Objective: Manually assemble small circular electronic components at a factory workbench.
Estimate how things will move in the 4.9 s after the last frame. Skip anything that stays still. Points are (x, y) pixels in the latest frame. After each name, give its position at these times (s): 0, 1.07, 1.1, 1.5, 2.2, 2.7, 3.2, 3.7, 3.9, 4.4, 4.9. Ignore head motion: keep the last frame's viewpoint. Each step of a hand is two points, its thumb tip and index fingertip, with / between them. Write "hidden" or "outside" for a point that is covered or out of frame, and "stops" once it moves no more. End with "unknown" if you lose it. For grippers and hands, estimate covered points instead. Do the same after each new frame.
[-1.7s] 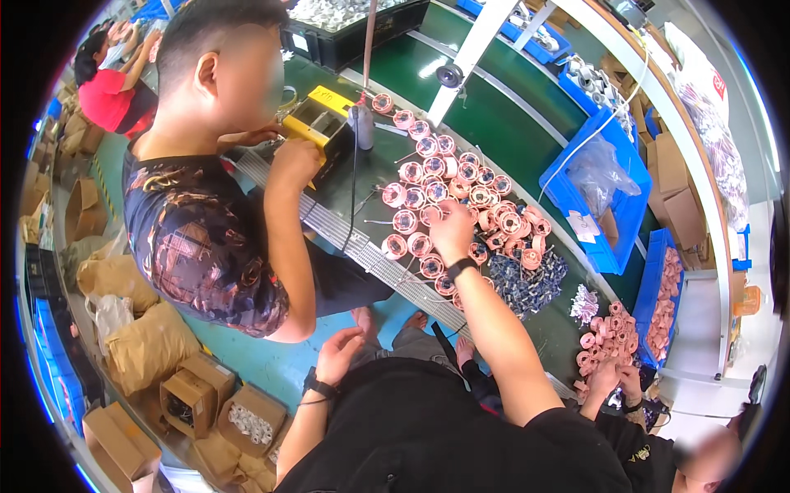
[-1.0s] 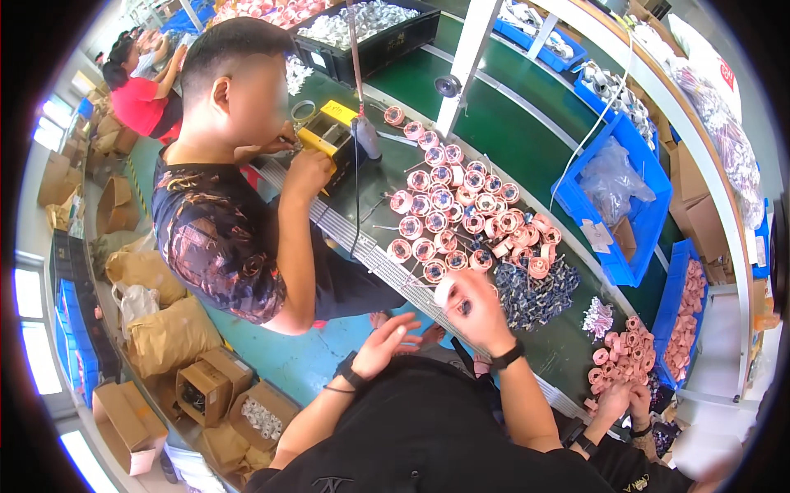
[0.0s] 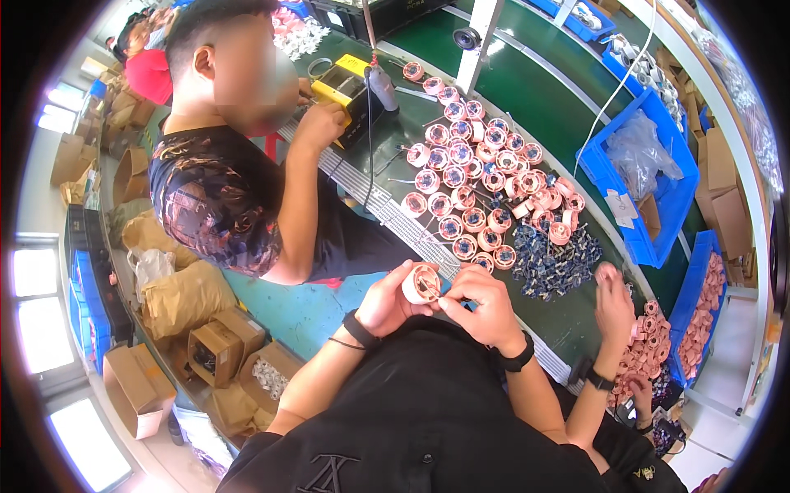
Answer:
pink ring housing with wire: (422, 283) (424, 269) (425, 270) (427, 283) (431, 287) (437, 291) (434, 286) (418, 186) (398, 180) stops
left hand: (408, 265)/(436, 268) (409, 265)/(424, 254) (409, 265)/(424, 254) (415, 271)/(440, 254) (423, 277)/(441, 256) (437, 292)/(442, 263) (431, 290)/(435, 265) (402, 294)/(402, 279) (385, 307)/(390, 299) (378, 289)/(376, 281) (416, 223)/(400, 208)
right hand: (447, 300)/(452, 301) (451, 283)/(453, 272) (450, 284)/(451, 273) (442, 285)/(443, 275) (441, 282)/(452, 268) (449, 287)/(449, 270) (444, 284)/(445, 268) (426, 186)/(429, 180) (409, 175)/(408, 172) (417, 156)/(420, 155) (545, 214)/(557, 214)

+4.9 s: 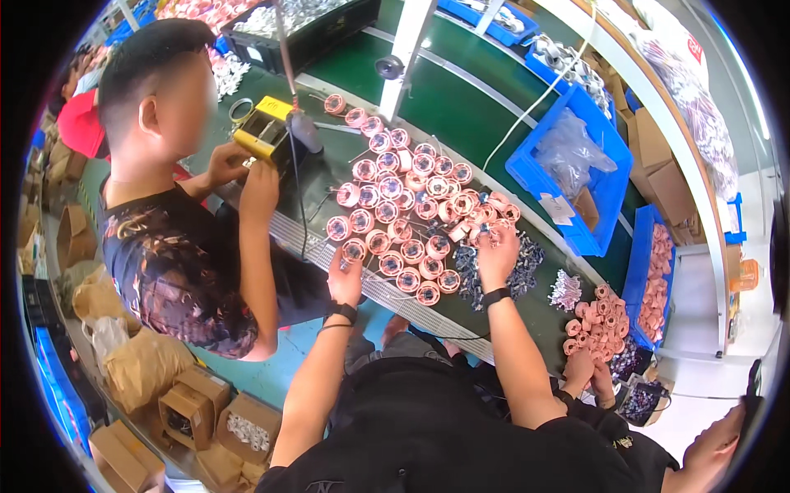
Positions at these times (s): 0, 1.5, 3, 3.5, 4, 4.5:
pink ring housing with wire: (491, 234) (361, 319) (360, 317) (373, 326) (376, 328) (385, 324)
left hand: (358, 261)/(340, 248) (382, 339)/(359, 292) (343, 299)/(361, 294) (358, 313)/(370, 307) (367, 312)/(382, 302) (388, 327)/(388, 289)
right hand: (484, 232)/(495, 229) (389, 312)/(382, 304) (393, 314)/(390, 303) (387, 325)/(383, 315) (387, 326)/(392, 316) (394, 325)/(392, 305)

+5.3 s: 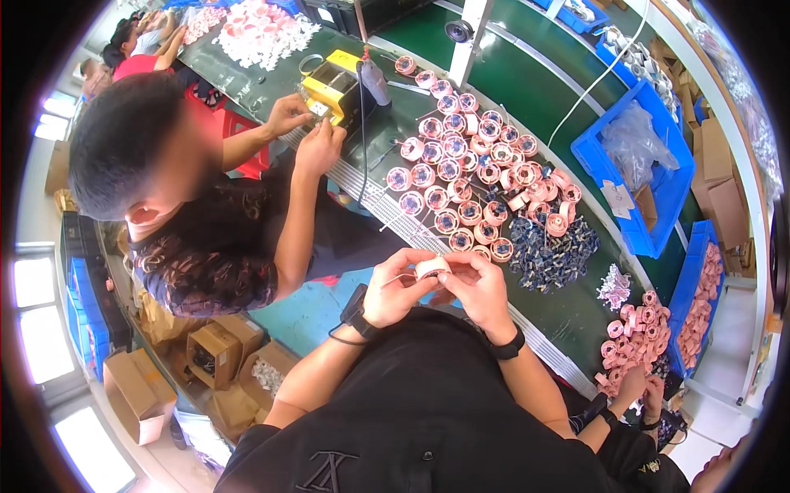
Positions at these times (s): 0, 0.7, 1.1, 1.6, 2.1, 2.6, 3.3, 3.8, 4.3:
pink ring housing with wire: (432, 270) (413, 241) (417, 226) (416, 229) (417, 227) stops
pink ring housing with wire: (555, 226) (555, 226) (557, 223) (563, 224) (577, 234) (464, 279) (420, 267) (428, 276) (438, 280)
left hand: (434, 280)/(432, 258) (415, 241)/(411, 228) (418, 231)/(404, 220) (421, 239)/(409, 230) (419, 240)/(405, 228) (438, 271)/(448, 249) (390, 245)/(416, 234) (405, 252)/(425, 244) (415, 260)/(433, 251)
right hand: (444, 276)/(444, 260) (461, 269)/(465, 260) (539, 236)/(551, 231) (553, 227)/(567, 229) (585, 242)/(568, 232) (480, 265)/(458, 279) (451, 263)/(451, 269) (448, 276)/(453, 281) (457, 275)/(460, 260)

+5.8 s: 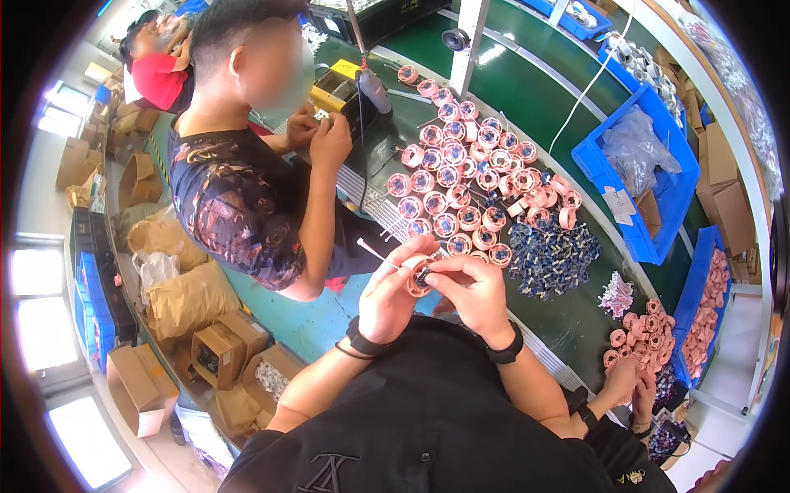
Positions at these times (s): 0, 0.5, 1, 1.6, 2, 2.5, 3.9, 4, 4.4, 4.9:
pink ring housing with wire: (420, 276) (417, 274) (428, 272) (477, 289) (496, 280) stops
pink ring housing with wire: hidden hidden hidden (545, 238) (545, 238) (532, 239) (435, 286) (447, 290) (453, 260) (430, 278)
left hand: (402, 267)/(420, 238) (403, 269)/(416, 232) (428, 277)/(428, 252) (441, 296)/(436, 277) (428, 290)/(430, 282) (435, 285)/(441, 281) (441, 271)/(452, 271) (450, 272)/(460, 276) (443, 245)/(457, 239) (409, 259)/(429, 243)
right hand: (432, 280)/(431, 269) (429, 269)/(437, 248) (440, 275)/(442, 260) (480, 289)/(484, 282) (514, 267)/(527, 266) (521, 247)/(543, 234) (451, 289)/(453, 282) (459, 286)/(464, 274) (482, 266)/(486, 254) (451, 278)/(450, 272)

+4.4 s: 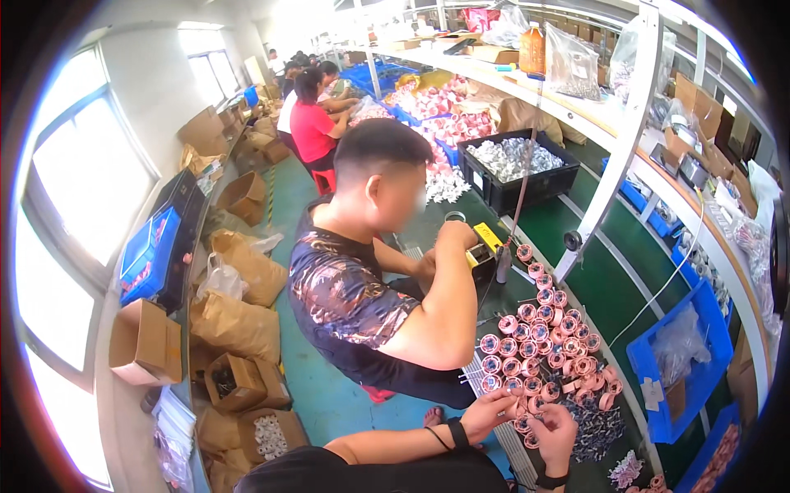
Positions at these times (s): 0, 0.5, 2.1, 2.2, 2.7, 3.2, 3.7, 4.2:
pink ring housing with wire: (518, 409) (499, 418) (455, 434) (449, 425) (506, 450) (555, 446) (543, 451) (543, 451)
pink ring housing with wire: hidden hidden hidden hidden hidden hidden (606, 404) (519, 424)
left hand: (512, 397)/(523, 396) (485, 399)/(504, 392) (487, 429)/(497, 414) (470, 424)/(478, 411) (493, 448)/(493, 437) (490, 438)/(491, 438) (505, 431)/(507, 429) (512, 409)/(527, 421)
right hand: (535, 420)/(542, 411) (511, 422)/(512, 417) (502, 424)/(505, 413) (483, 424)/(486, 411) (509, 452)/(514, 448) (556, 452)/(561, 455) (603, 405)/(610, 405) (514, 438)/(525, 424)

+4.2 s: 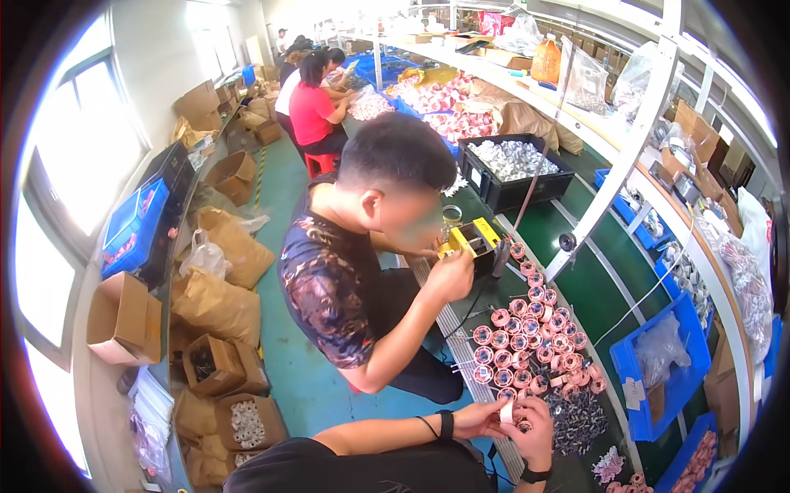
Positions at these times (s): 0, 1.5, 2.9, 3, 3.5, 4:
pink ring housing with wire: (511, 414) (466, 420) (471, 417) (472, 417) (475, 418) (481, 423)
left hand: (504, 400)/(517, 413) (466, 401)/(479, 406) (467, 403)/(479, 402) (468, 404)/(480, 402) (471, 405)/(489, 402) (480, 427)/(491, 411)
right hand: (508, 427)/(519, 413) (475, 425)/(481, 425) (479, 422)/(481, 415) (480, 422)/(482, 415) (481, 422)/(495, 412) (487, 428)/(494, 418)

